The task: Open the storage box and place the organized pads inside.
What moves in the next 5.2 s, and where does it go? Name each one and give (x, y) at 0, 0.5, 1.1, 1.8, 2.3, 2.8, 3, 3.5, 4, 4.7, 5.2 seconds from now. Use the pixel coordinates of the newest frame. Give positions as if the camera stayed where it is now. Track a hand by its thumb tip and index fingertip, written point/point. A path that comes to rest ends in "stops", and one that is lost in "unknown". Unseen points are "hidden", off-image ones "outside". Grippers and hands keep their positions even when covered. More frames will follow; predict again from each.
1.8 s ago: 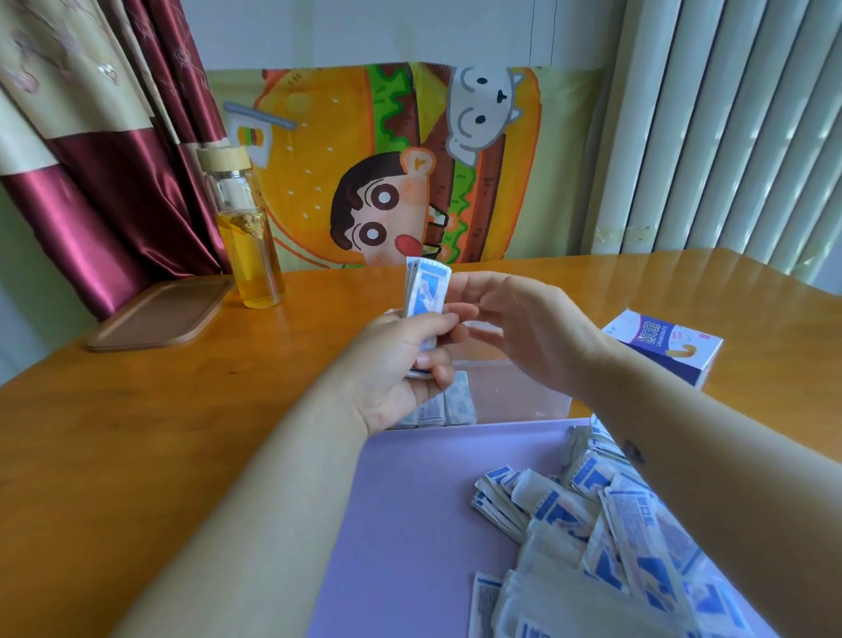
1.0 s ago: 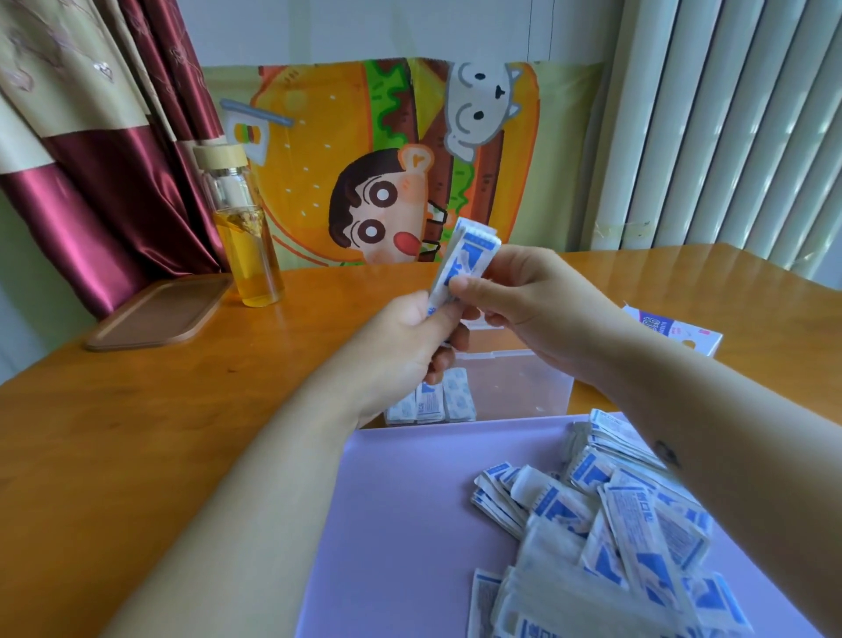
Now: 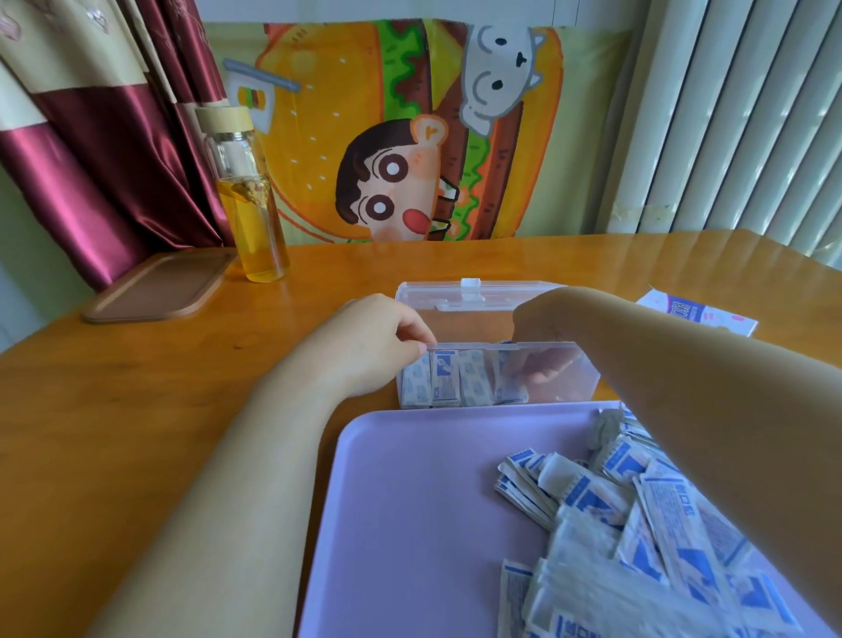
second stack of blue-white wrapped bandages: (680, 539) (680, 539) (680, 539) (674, 512) (733, 484) (718, 481) (715, 464) (608, 480) (418, 466) (612, 476) (667, 497)
left hand: (425, 336)/(444, 341) (426, 337)/(445, 344) (434, 348)/(442, 316) (628, 522)/(628, 500) (670, 471)/(637, 442) (675, 502)/(639, 405) (668, 468)/(650, 432) (633, 402)/(712, 461) (456, 417)/(489, 404) (652, 486)/(656, 475) (555, 463)/(667, 501)
right hand: (520, 377)/(516, 378) (501, 364)/(508, 367) (566, 308)/(548, 317) (674, 516)/(715, 464) (744, 474)/(745, 394) (711, 473)/(718, 469) (733, 462)/(725, 445) (598, 475)/(606, 452) outside/(611, 589) (659, 507)/(611, 482) (729, 513)/(659, 485)

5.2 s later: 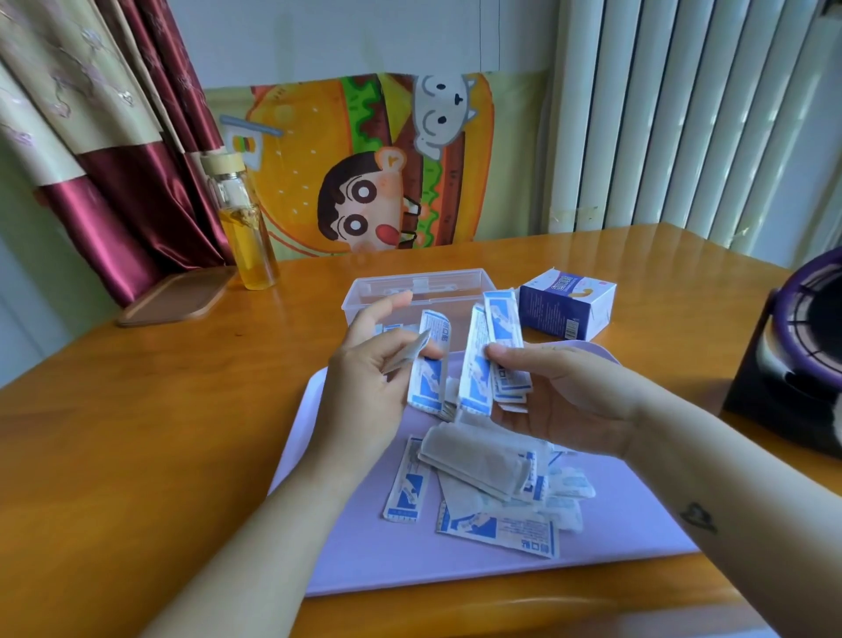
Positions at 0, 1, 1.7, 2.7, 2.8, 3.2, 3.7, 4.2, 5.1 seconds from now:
second stack of blue-white wrapped bandages: (467, 358) (440, 357) (422, 377) (445, 298) (426, 263) (392, 216) (391, 301) (392, 329) (394, 346)
left hand: (417, 353)/(449, 348) (432, 337)/(463, 338) (445, 346)/(457, 339) (463, 310)/(471, 320) (445, 271)/(449, 268) (415, 232)/(418, 213) (369, 275)/(375, 269) (368, 298)/(386, 301) (369, 300)/(381, 317)
right hand: (486, 355)/(465, 354) (453, 349)/(449, 366) (429, 376)/(428, 313) (455, 280)/(420, 283) (443, 248)/(406, 240) (390, 227)/(385, 220) (396, 297)/(395, 296) (399, 322)/(396, 317) (392, 312)/(402, 309)

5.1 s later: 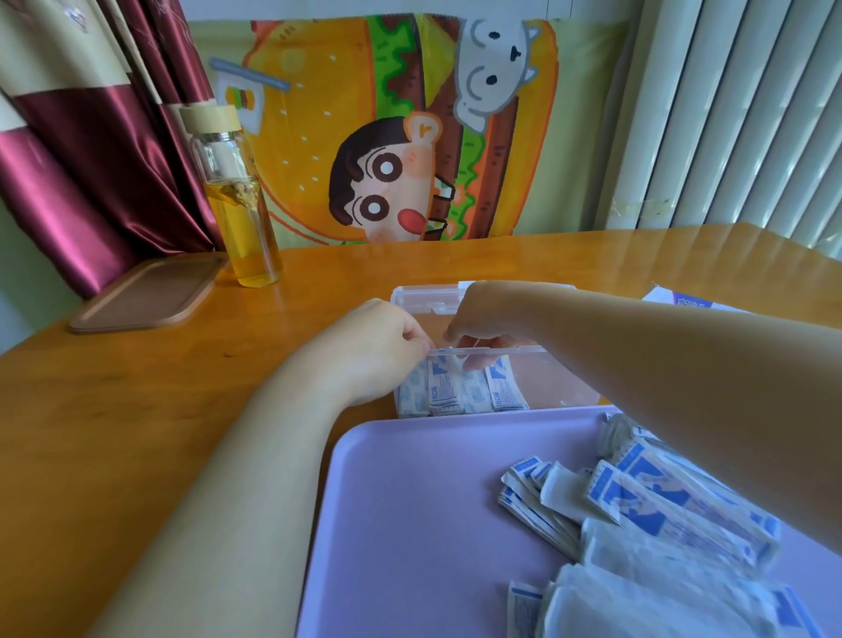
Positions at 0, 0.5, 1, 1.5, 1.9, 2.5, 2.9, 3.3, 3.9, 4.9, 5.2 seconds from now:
third stack of blue-white wrapped bandages: hidden hidden hidden hidden hidden hidden hidden hidden hidden (610, 527) (513, 483)
left hand: (425, 331)/(438, 354) (422, 333)/(429, 367) (426, 335)/(439, 366) (428, 336)/(446, 364) (426, 336)/(444, 364) (422, 333)/(441, 361) (418, 337)/(442, 364) (421, 334)/(440, 361) (496, 375)/(502, 329) (635, 472)/(684, 509) (528, 479)/(544, 454)
right hand: (444, 339)/(454, 333) (434, 339)/(441, 338) (426, 337)/(435, 347) (441, 328)/(456, 348) (421, 325)/(431, 354) (443, 309)/(460, 357) (466, 318)/(485, 369) (474, 317)/(492, 358) (668, 605)/(669, 576) (616, 512)/(632, 500) (563, 488)/(568, 443)

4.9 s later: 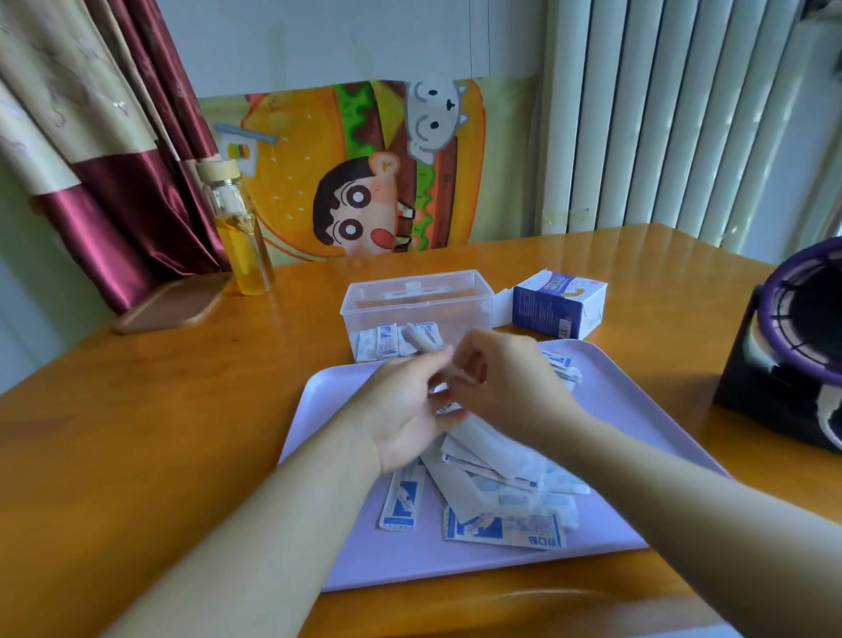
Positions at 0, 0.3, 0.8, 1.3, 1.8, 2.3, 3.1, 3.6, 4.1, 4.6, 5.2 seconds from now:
third stack of blue-white wrapped bandages: (443, 381) (402, 374) (392, 387) (387, 400) (375, 385) (361, 397) (398, 395) (389, 396) (391, 392) (390, 388) (369, 402)
left hand: (455, 351)/(474, 364) (415, 375)/(427, 362) (395, 381)/(404, 373) (389, 385)/(395, 378) (379, 369)/(391, 361) (376, 381)/(387, 367) (385, 379)/(407, 371) (370, 365)/(385, 363) (388, 368)/(405, 370) (400, 387)/(418, 366) (353, 414)/(366, 370)
right hand: (449, 376)/(459, 370) (420, 365)/(434, 349) (399, 368)/(415, 370) (400, 389)/(403, 363) (412, 347)/(426, 356) (406, 391)/(390, 390) (409, 371)/(414, 371) (405, 375)/(400, 363) (401, 371)/(412, 369) (390, 382)/(405, 373) (394, 385)/(385, 381)

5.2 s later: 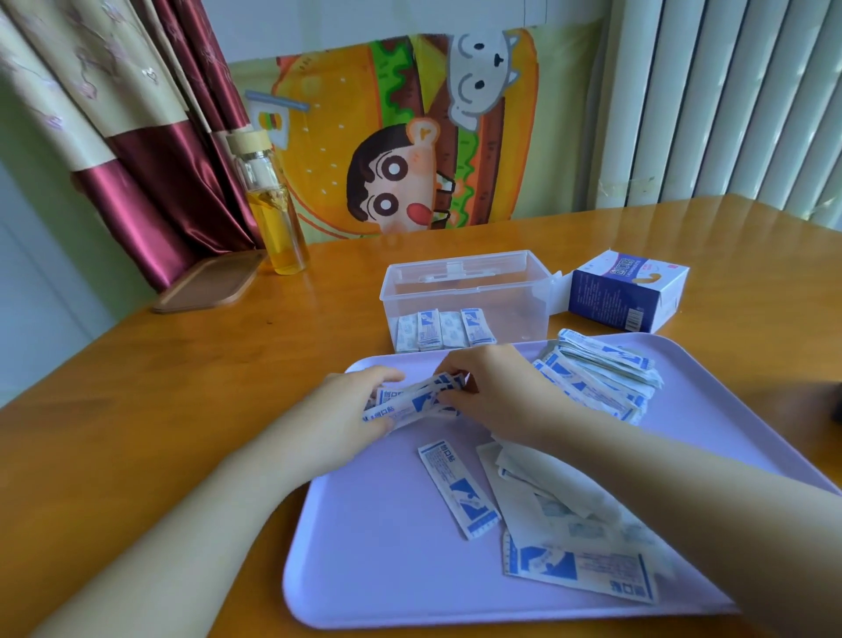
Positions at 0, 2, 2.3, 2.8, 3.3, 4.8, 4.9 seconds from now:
third stack of blue-white wrapped bandages: (413, 400) (426, 412) (426, 411) (424, 338) (464, 308) (493, 256) (491, 272)
left hand: (395, 413)/(409, 364) (396, 401)/(408, 372) (383, 419)/(410, 367) (435, 350)/(449, 344) (490, 295)/(509, 297) (446, 269)/(464, 272) (449, 276)/(468, 288)
right hand: (441, 382)/(431, 377) (452, 411)/(433, 390) (449, 403)/(429, 394) (445, 299)/(429, 307) (451, 387)/(447, 190) (494, 246)/(494, 246) (492, 258)/(488, 260)

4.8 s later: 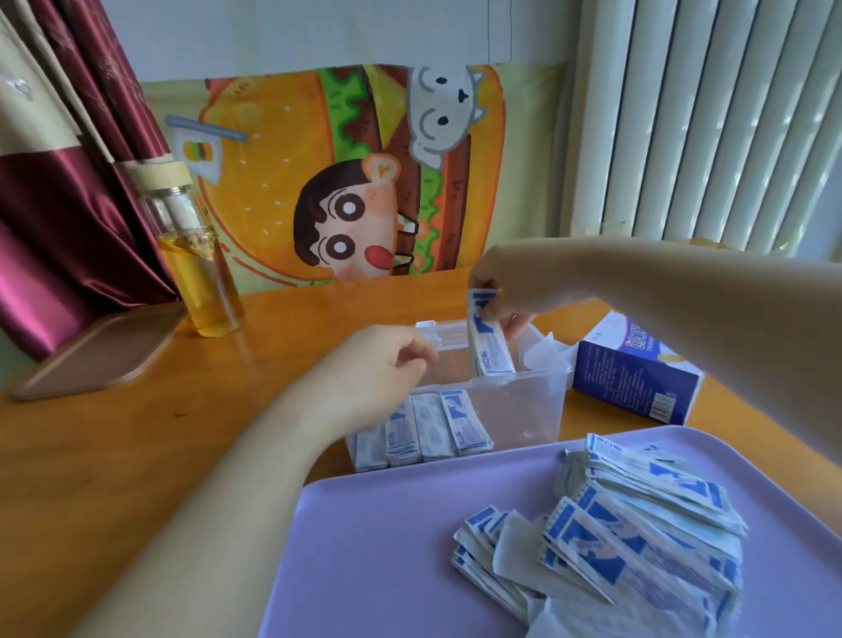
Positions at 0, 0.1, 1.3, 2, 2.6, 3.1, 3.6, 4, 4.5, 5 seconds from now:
third stack of blue-white wrapped bandages: (488, 334) (485, 354) (498, 415) stops
loose bunch of white wrapped bandages: outside outside outside outside (575, 604) (601, 541) (555, 430) (495, 428) (513, 419) (440, 445)
single blue-white wrapped bandage: hidden hidden hidden hidden hidden hidden hidden (458, 495) (418, 637) outside
single pale wrapped bandage: hidden hidden hidden hidden hidden hidden hidden (537, 551) (535, 541) (412, 589)
left hand: (423, 352)/(447, 354) (427, 359)/(453, 375) (454, 405)/(467, 422) (434, 355)/(464, 374) outside outside (584, 585)/(593, 592) (480, 479)/(489, 506) (374, 567)/(448, 538) (406, 536)/(387, 569)
right hand: (483, 315)/(485, 316) (480, 330)/(477, 333) (476, 377)/(475, 379) (490, 310)/(477, 310) outside outside (585, 499)/(582, 504) (499, 506)/(503, 513) (504, 495)/(516, 512) (420, 540)/(415, 564)

